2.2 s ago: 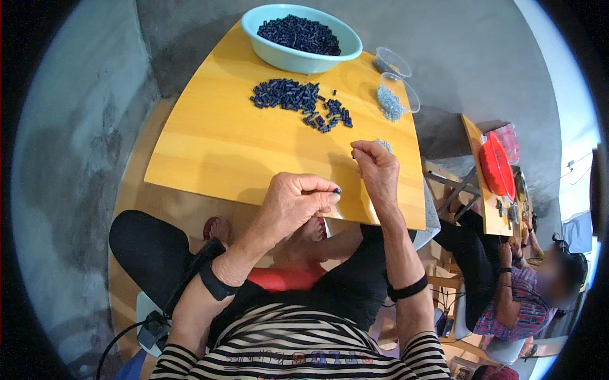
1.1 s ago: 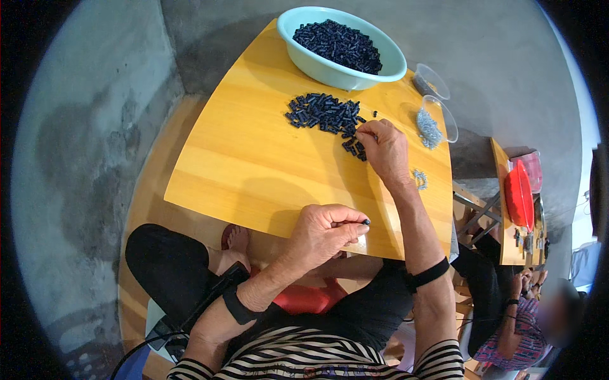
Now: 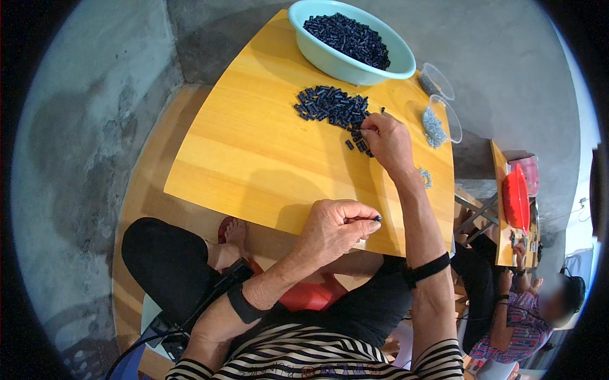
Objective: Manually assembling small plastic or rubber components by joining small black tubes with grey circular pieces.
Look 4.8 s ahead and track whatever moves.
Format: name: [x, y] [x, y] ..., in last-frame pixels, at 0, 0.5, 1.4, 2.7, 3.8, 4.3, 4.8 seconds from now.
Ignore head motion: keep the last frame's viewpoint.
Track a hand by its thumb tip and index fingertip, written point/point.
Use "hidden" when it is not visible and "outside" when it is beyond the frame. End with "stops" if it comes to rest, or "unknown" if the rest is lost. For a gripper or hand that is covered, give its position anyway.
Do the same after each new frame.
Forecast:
small black tube: [378, 218] [369, 205] [383, 224] [381, 223] [378, 229] stops
small black tube cap: hidden hidden [394, 214] [385, 222] [382, 222] stops
left hand: [376, 224]/[374, 219] [366, 212]/[366, 208] [381, 231]/[380, 223] [380, 229]/[381, 225] [374, 222]/[377, 225] [372, 235]/[371, 236] [374, 234]/[371, 237]
right hand: [366, 132]/[366, 127] [405, 188]/[401, 181] [400, 216]/[392, 204] [385, 223]/[384, 214] [364, 239]/[376, 210] [383, 237]/[380, 217] [380, 226]/[383, 222]

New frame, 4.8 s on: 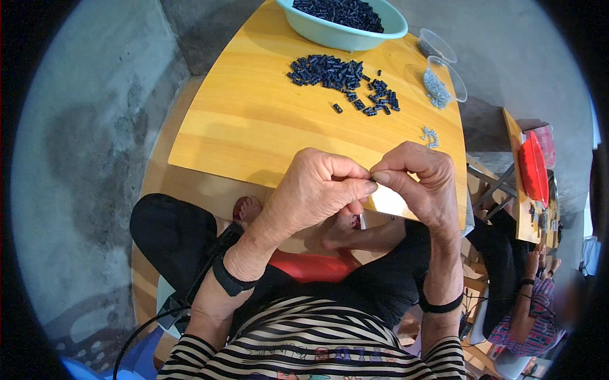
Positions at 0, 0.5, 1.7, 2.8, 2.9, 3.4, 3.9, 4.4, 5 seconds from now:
small black tube: [372, 179] [370, 179] [369, 164] hidden hidden hidden [371, 172] hidden hidden
left hand: [372, 186]/[371, 191] [366, 169]/[371, 175] [367, 168]/[365, 161] [368, 175]/[362, 171] [368, 175]/[362, 172] unknown
right hand: [378, 178]/[381, 173] [374, 164]/[376, 162] [379, 170]/[374, 156] [370, 168]/[374, 164] [370, 168]/[373, 165] [369, 170]/[371, 166] [406, 107]/[381, 119] [365, 106]/[341, 124] [395, 108]/[354, 121]

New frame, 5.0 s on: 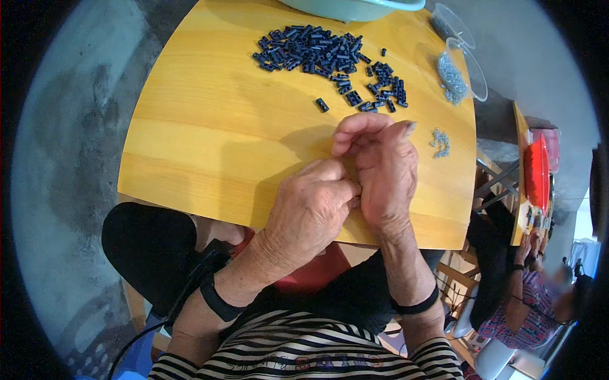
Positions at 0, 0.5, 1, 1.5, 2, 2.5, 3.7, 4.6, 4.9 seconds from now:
small black tube: hidden [365, 186] [374, 186] [384, 186] [378, 187] hidden hidden [378, 187] [377, 188]
small black tube cap: hidden [369, 186] [377, 185] [386, 183] hidden hidden hidden [380, 185] [380, 186]
left hand: [345, 198]/[346, 193] [355, 191]/[355, 181] [370, 191]/[367, 184] [385, 195]/[380, 194] [374, 192]/[374, 182] [372, 194]/[372, 185] [372, 196]/[372, 191] [369, 193]/[370, 188] [369, 192]/[372, 185]
right hand: [406, 117]/[344, 128] [375, 189]/[376, 180] [382, 182]/[380, 180] [389, 181]/[387, 175] [382, 181]/[380, 174] [381, 186]/[376, 176] [410, 111]/[360, 113] [449, 103]/[396, 93] [437, 116]/[388, 109]

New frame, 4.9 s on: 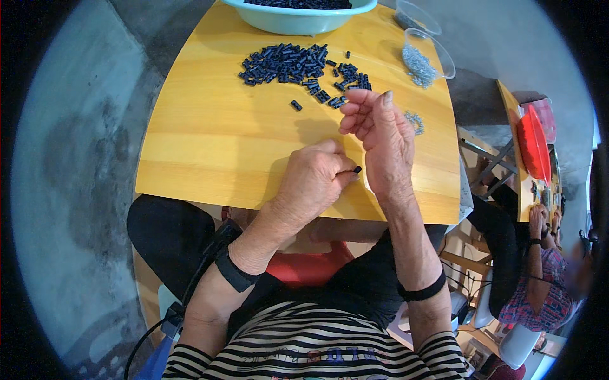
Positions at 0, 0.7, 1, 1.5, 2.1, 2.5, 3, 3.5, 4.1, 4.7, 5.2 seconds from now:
left hand: [349, 175]/[352, 168] [346, 172]/[341, 160] [352, 183]/[352, 179] [323, 164]/[323, 154] [280, 108]/[280, 96] [285, 99]/[283, 90] [304, 89]/[307, 82] [304, 80]/[306, 74] [305, 83]/[307, 79] [298, 105]/[296, 98] [314, 138]/[315, 129]
right hand: [389, 93]/[349, 98] [326, 117]/[314, 114] [356, 197]/[358, 173] [483, 185]/[485, 170] [409, 127]/[410, 123] [414, 119]/[417, 119] [376, 146]/[376, 145] [373, 145]/[376, 144] stops

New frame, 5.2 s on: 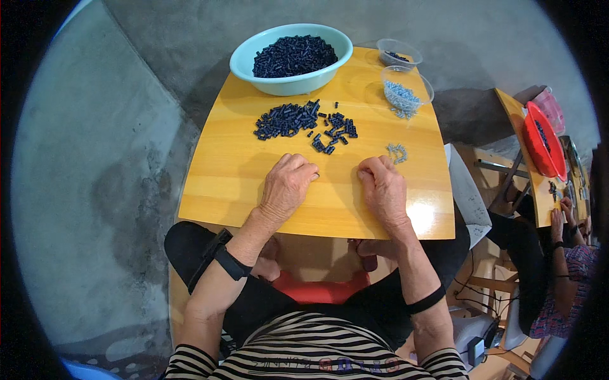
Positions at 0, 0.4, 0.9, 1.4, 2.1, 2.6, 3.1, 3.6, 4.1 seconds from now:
small black tube: hidden [329, 190] [333, 198] [324, 213] [316, 209] [311, 200] [316, 203] stops
small black tube cap: hidden hidden hidden [335, 205] [339, 205] [341, 188] [342, 173] [343, 159] [343, 159]
left hand: [314, 177]/[314, 170] [324, 193]/[326, 187] [329, 198]/[334, 199] [322, 207]/[331, 208] [316, 212]/[324, 206] [310, 205]/[316, 199] [316, 206]/[321, 200] stops
right hand: [363, 174]/[364, 172] [379, 168]/[381, 165] [355, 214]/[359, 199] [337, 208]/[339, 204] [344, 202]/[341, 198] [360, 175]/[359, 170] [359, 155]/[361, 149] [381, 169]/[386, 162] [384, 163]/[388, 162]

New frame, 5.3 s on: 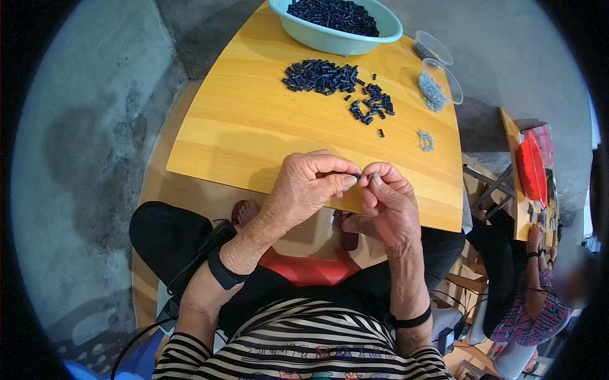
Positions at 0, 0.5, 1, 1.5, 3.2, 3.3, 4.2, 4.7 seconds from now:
small black tube: [357, 177] [357, 177] [357, 176] [362, 179] [389, 192] [387, 191] [377, 185] [379, 181]
small grey circular piece: [369, 177] [368, 177] [369, 176] [371, 178] [392, 191] [390, 190] [385, 184] [382, 180]
left hand: [351, 181]/[356, 173] [352, 180]/[355, 174] [352, 178]/[354, 175] [356, 182]/[360, 177] [383, 194]/[386, 193] [382, 194]/[385, 193] [371, 185]/[376, 186] [374, 181]/[376, 183]
right hand: [376, 174]/[369, 170] [374, 174]/[367, 172] [378, 174]/[370, 173] [379, 175]/[370, 175] [398, 188]/[395, 185] [396, 188]/[394, 185] [381, 190]/[383, 181] [389, 186]/[380, 174]

